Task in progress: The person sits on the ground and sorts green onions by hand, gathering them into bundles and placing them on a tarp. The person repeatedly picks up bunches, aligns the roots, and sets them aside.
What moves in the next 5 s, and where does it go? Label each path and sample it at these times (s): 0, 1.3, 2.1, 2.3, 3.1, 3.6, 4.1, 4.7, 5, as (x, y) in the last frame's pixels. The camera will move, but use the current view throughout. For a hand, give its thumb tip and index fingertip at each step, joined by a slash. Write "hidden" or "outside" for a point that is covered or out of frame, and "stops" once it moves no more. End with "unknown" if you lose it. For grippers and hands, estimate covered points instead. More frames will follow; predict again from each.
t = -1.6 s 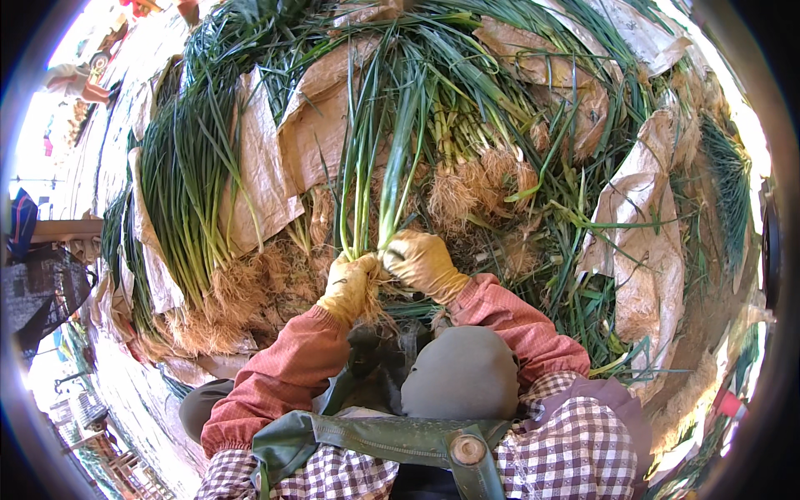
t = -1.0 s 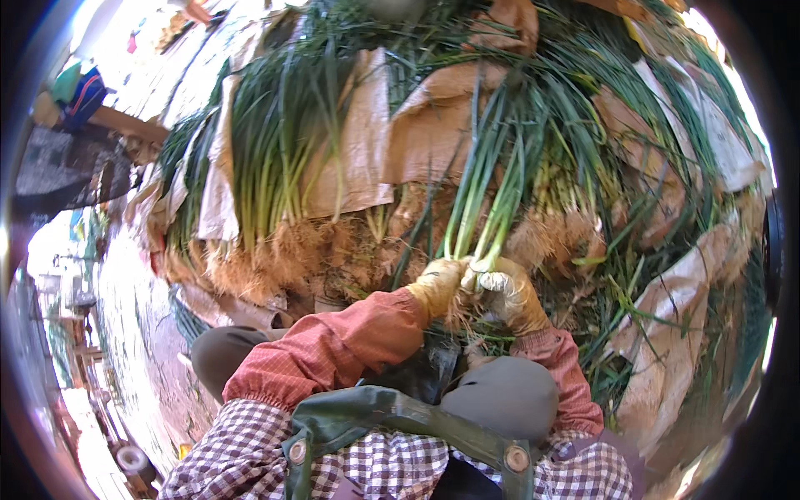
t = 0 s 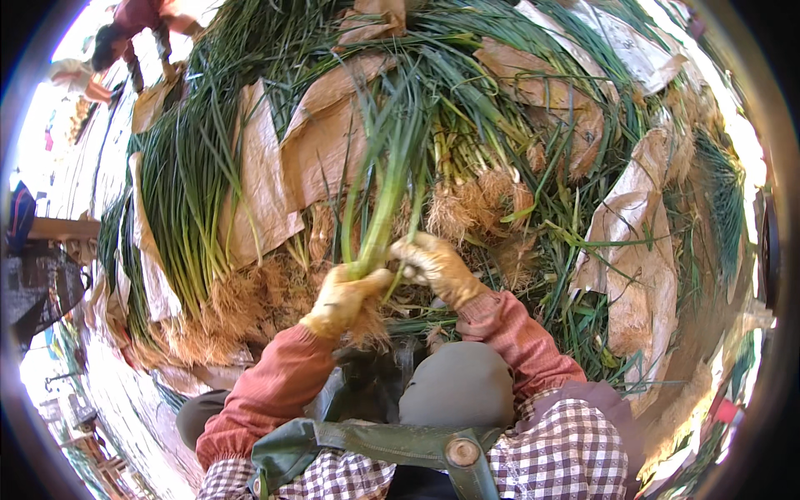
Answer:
bunch of green onions: (381, 219) (341, 218) (360, 210) (362, 214) (351, 212) (349, 225) (362, 217) (379, 229) (378, 227)
left hand: (383, 269)/(388, 270) (360, 269)/(359, 284) (378, 261)/(380, 260) (375, 260)/(381, 263) (349, 237)/(363, 256) (369, 281)/(376, 276) (385, 277)/(386, 270) (373, 290)/(394, 278) (384, 285)/(394, 278)
right hand: (420, 240)/(411, 243) (468, 274)/(471, 270) (389, 229)/(382, 234) (427, 205)/(430, 209) (389, 250)/(380, 243) (447, 208)/(463, 216) (382, 238)/(387, 248) (410, 229)/(397, 240) (411, 230)/(401, 246)

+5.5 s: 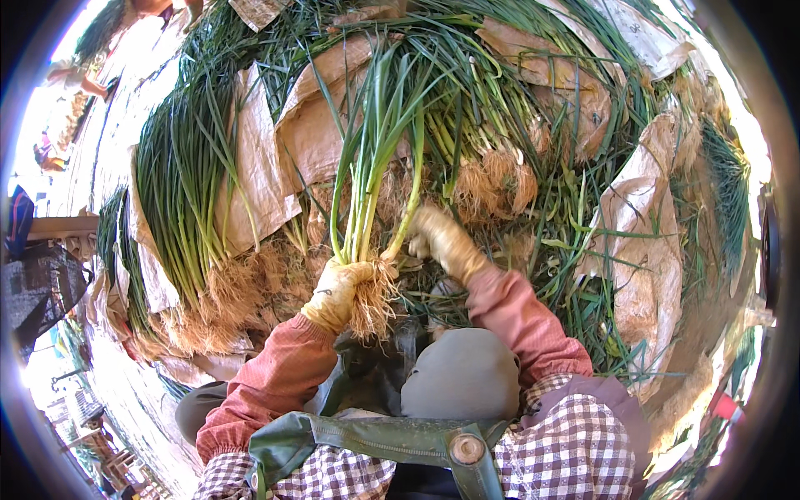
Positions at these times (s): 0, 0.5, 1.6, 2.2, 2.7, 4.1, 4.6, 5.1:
bunch of green onions: (365, 210) (363, 209) (369, 191) (280, 194) (367, 196) (376, 203) (373, 212) (373, 214)
left hand: (375, 265)/(381, 256) (374, 266)/(384, 258) (374, 242)/(379, 248) (307, 253)/(317, 255) (377, 256)/(383, 263) (380, 267)/(389, 269) (383, 291)/(390, 291) (388, 294)/(391, 293)
right hand: (406, 226)/(402, 234) (396, 245)/(392, 247) (378, 270)/(377, 264) (443, 172)/(438, 168) (394, 227)/(387, 232) (387, 258)/(386, 266) (382, 214)/(391, 219) (398, 206)/(409, 205)

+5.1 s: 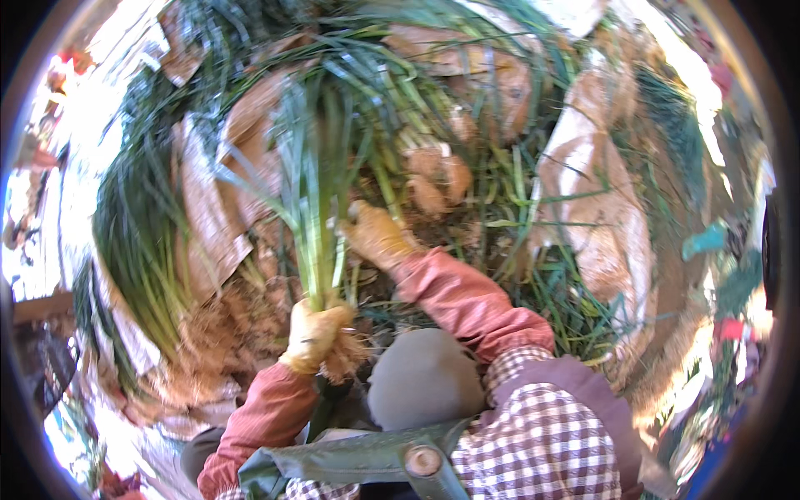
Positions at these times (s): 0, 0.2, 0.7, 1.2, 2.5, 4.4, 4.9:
bunch of green onions: (318, 237) (324, 239) (304, 233) (313, 217) (274, 229) (318, 220) (321, 228)
left hand: (346, 310)/(349, 308) (347, 309)/(350, 306) (334, 295)/(338, 286) (339, 279)/(338, 267) (315, 289)/(319, 278) (338, 273)/(347, 279) (359, 302)/(360, 309)
right hand: (340, 224)/(352, 221) (342, 225)/(350, 223) (526, 156)/(522, 145) (340, 242)/(339, 239) (377, 214)/(390, 216) (344, 289)/(339, 294) (345, 222)/(349, 227)

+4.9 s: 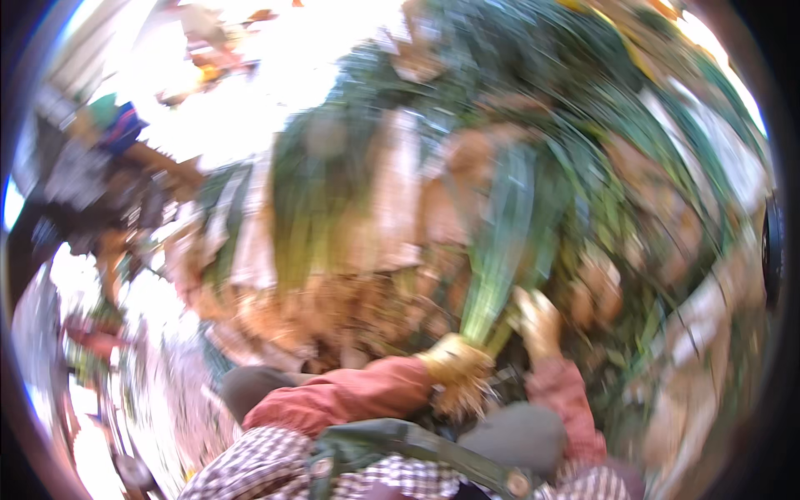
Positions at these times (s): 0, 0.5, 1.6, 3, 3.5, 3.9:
bunch of green onions: (494, 281) (500, 257) (467, 285) (471, 272) (474, 285) (481, 283)
left hand: (485, 359)/(480, 364) (487, 344)/(484, 340) (456, 358)/(460, 365) (464, 326)/(470, 327) (476, 345)/(478, 352) (472, 335)/(476, 336)
right hand: (516, 289)/(514, 294) (541, 313)/(539, 302) (537, 374)/(542, 362) (574, 262)/(602, 251) (485, 303)/(493, 304) (490, 323)/(483, 309)

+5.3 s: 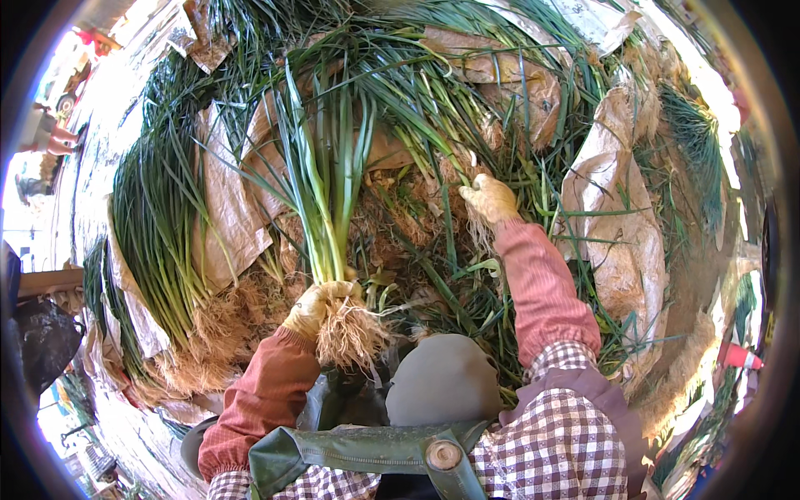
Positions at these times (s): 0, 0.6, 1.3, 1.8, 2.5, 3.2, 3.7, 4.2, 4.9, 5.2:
bunch of green onions: (328, 225) (320, 239) (294, 276) (70, 299) (276, 213) (324, 214) (329, 230) (318, 234) (308, 241) (284, 242)
single green onion: hidden hidden hidden hidden hidden hidden hidden (401, 199) (422, 223) (543, 237)
left hand: (343, 285)/(350, 276) (347, 295)/(359, 286) (318, 363)/(317, 346) (182, 405)/(184, 382) (307, 278)/(311, 263) (350, 268)/(355, 262) (363, 289)/(366, 280) (349, 287)/(354, 278) (337, 302)/(344, 287) (318, 302)/(320, 289)
right hand: (459, 192)/(471, 190) (378, 217)/(380, 208) (319, 212)/(324, 190) (547, 100)/(546, 101) (396, 220)/(395, 214) (358, 240)/(361, 235) (364, 214)/(360, 223) (388, 276)/(397, 271) (425, 224)/(421, 227) (432, 240)/(433, 237)

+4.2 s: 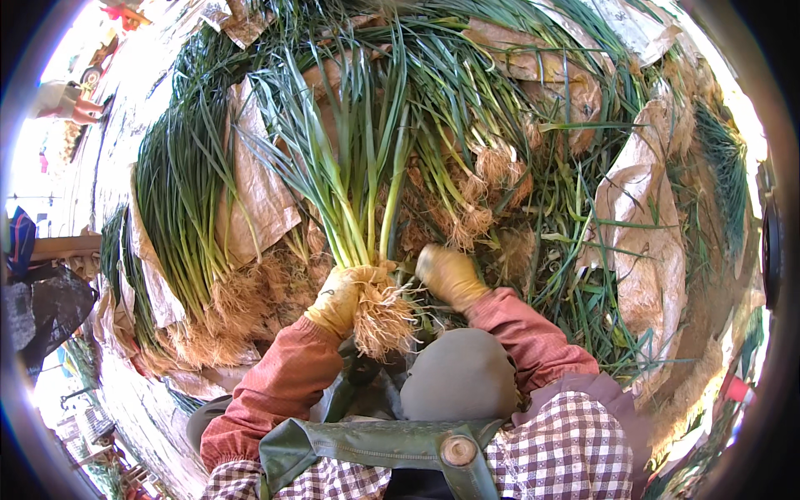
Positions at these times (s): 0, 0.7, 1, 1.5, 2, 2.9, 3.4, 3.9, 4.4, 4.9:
bunch of green onions: (358, 212) (346, 219) (322, 217) (350, 223) (352, 219) (357, 218) (331, 244) (211, 382) (166, 335) (188, 459)
single green onion: (446, 187) (467, 214) (584, 245) (584, 245) (584, 245) (584, 245) (584, 245) hidden hidden hidden
left hand: (383, 270)/(389, 262) (369, 285)/(378, 270) (351, 283)/(354, 269) (374, 284)/(378, 274) (372, 277)/(379, 270) (376, 281)/(383, 275) (345, 317)/(361, 310) (235, 475)/(243, 453) (196, 394)/(211, 374) outside
right hand: (422, 264)/(431, 260) (468, 216)/(463, 218) (472, 232)/(473, 230) (381, 218)/(376, 234) (399, 305)/(402, 303) (380, 256)/(387, 252) (396, 193)/(383, 188) (495, 154)/(504, 138) (395, 307)/(393, 288) (500, 8)/(482, 19)

